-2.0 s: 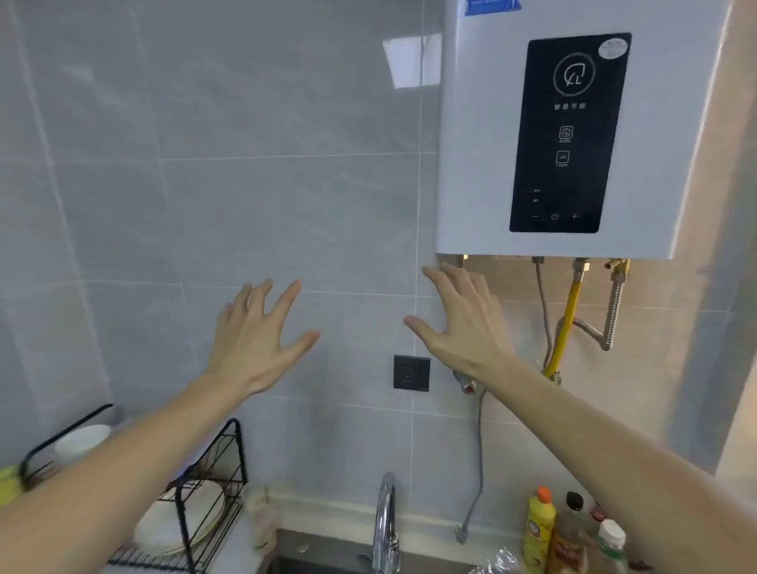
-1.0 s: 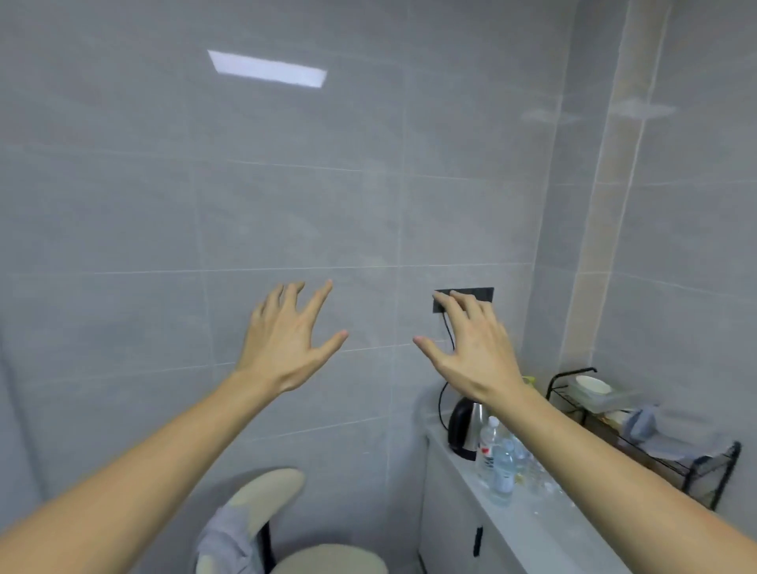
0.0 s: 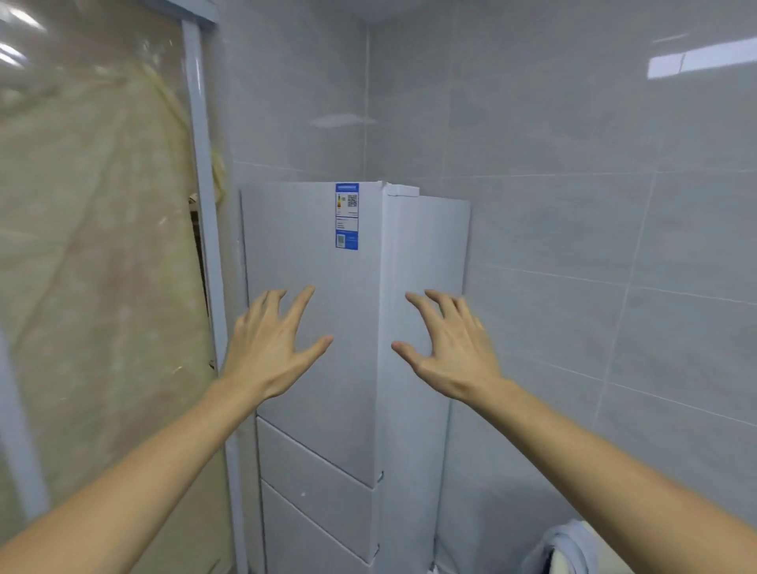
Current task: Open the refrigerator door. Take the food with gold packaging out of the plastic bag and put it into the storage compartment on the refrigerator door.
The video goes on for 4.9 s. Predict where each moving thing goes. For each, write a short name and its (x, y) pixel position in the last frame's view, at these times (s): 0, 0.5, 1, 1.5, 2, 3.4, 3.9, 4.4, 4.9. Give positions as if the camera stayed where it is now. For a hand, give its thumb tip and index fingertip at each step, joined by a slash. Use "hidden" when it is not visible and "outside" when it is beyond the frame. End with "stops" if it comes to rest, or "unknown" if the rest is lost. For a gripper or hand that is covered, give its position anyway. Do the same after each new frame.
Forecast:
white refrigerator door: (315, 325) (315, 325) (315, 325) (339, 296) (348, 312) (301, 370) (404, 390) (430, 396) (436, 390)
left hand: (328, 333)/(307, 284) (207, 330)/(194, 292) (229, 313)/(216, 293) (260, 308)/(250, 298) (259, 307)/(255, 309) (151, 464)/(157, 362) (262, 521)/(300, 449) (335, 536)/(371, 449) (161, 403)/(200, 338)
right hand: (395, 338)/(412, 292) (251, 312)/(264, 277) (249, 294)/(249, 274) (250, 273)/(248, 262) (250, 276)/(251, 265) (132, 351)/(131, 302) (282, 387)/(278, 309) (363, 402)/(356, 315) (187, 342)/(205, 288)

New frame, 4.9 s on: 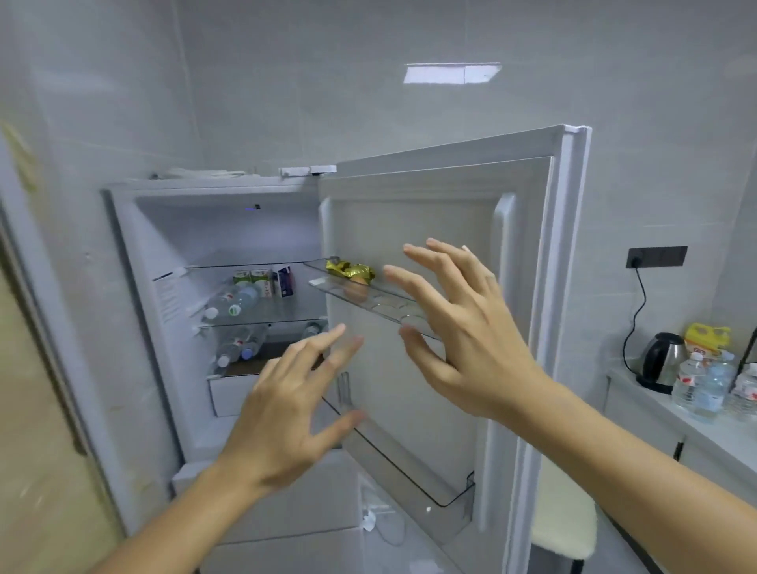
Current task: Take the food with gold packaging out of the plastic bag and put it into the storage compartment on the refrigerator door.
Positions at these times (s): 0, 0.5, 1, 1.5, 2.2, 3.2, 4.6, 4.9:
left hand: (366, 405)/(358, 332) (37, 402)/(12, 339) outside unknown
right hand: (406, 324)/(392, 270) (99, 364)/(107, 321) outside unknown

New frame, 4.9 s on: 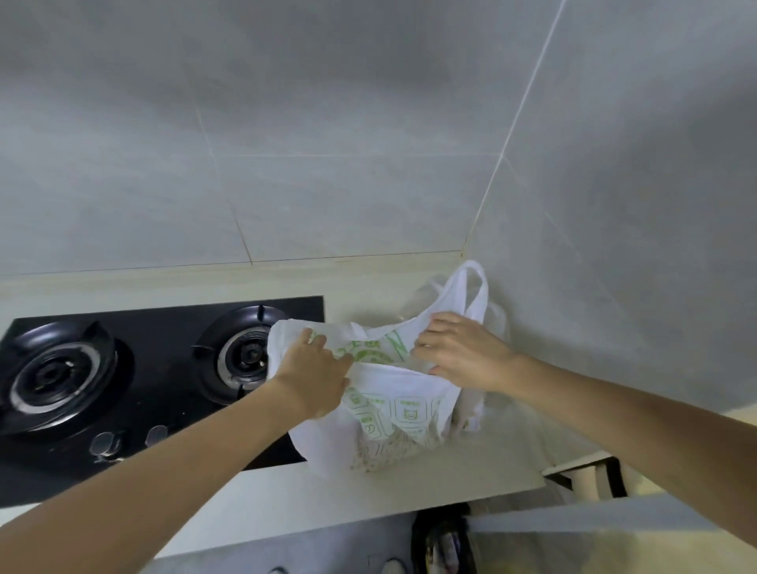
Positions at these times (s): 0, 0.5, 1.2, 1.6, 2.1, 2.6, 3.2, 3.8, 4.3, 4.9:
white plastic bag with green print: (373, 396) (372, 395) (372, 413) (383, 417) (380, 423) (391, 428) (393, 420) stops
left hand: (342, 376)/(343, 354) (342, 381)/(309, 401) (314, 454)/(343, 386) (329, 433)/(331, 360) (318, 429)/(346, 387) (326, 440)/(348, 390) (351, 445)/(342, 372) (339, 440)/(341, 386) (352, 455)/(355, 384) (356, 456)/(350, 368)
right hand: (437, 365)/(428, 360) (450, 337)/(454, 337) (440, 401)/(427, 392) (453, 396)/(481, 390) (429, 418)/(440, 410) (479, 470)/(442, 397) (472, 440)/(453, 380) (414, 440)/(419, 384) (440, 453)/(434, 378) (429, 434)/(420, 371)

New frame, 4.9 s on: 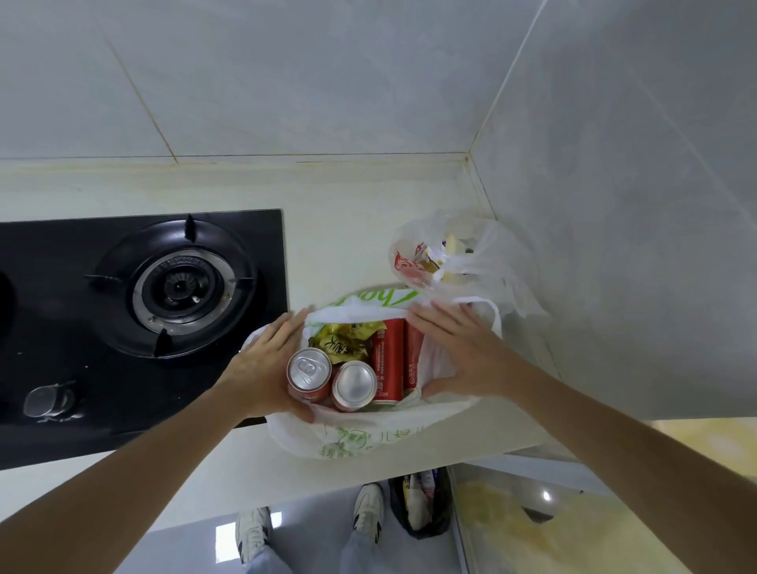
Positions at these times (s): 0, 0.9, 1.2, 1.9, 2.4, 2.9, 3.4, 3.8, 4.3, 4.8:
white plastic bag with green print: (367, 379) (344, 374) stops
gold foil food packet: (335, 344) (335, 344) (331, 343) (328, 327) (287, 267) hidden hidden hidden hidden hidden
gold foil food packet: (363, 331) (363, 331) (345, 334) (348, 302) (342, 285) hidden hidden hidden hidden hidden
left hand: (323, 423)/(314, 308) (261, 372)/(288, 330) (318, 349)/(331, 333) (334, 342)/(341, 320) (305, 272)/(314, 259) unknown
right hand: (420, 392)/(410, 311) (404, 372)/(381, 340) (380, 350)/(352, 321) (374, 313)/(366, 304) (410, 266)/(413, 262) unknown

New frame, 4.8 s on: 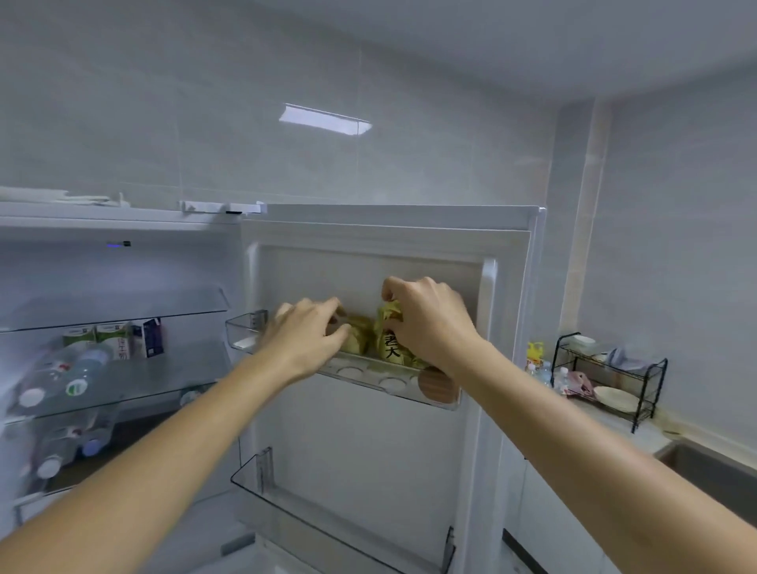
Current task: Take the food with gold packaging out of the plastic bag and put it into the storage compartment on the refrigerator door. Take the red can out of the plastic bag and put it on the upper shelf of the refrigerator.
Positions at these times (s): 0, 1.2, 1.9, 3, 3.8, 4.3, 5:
red soda can: hidden hidden hidden hidden hidden outside (72, 508)

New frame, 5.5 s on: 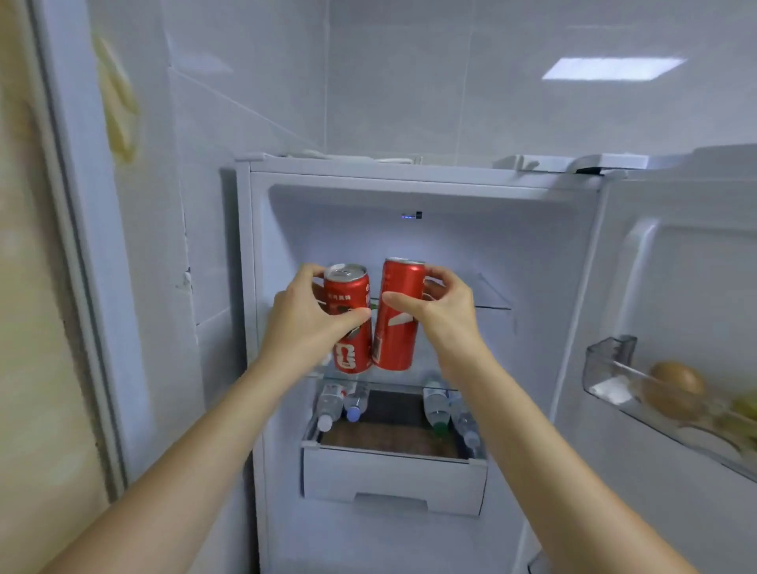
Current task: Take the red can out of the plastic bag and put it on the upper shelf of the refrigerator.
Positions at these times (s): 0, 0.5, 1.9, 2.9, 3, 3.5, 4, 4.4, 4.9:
red soda can: (348, 317) (348, 257) (355, 247) hidden hidden hidden hidden hidden hidden
red soda can: (397, 314) (379, 258) (376, 246) hidden hidden hidden hidden hidden hidden
left hand: (372, 311)/(338, 275) (364, 246)/(343, 225) (359, 255)/(338, 245) unknown
right hand: (384, 295)/(414, 268) (369, 248)/(379, 231) (368, 247)/(381, 245) unknown

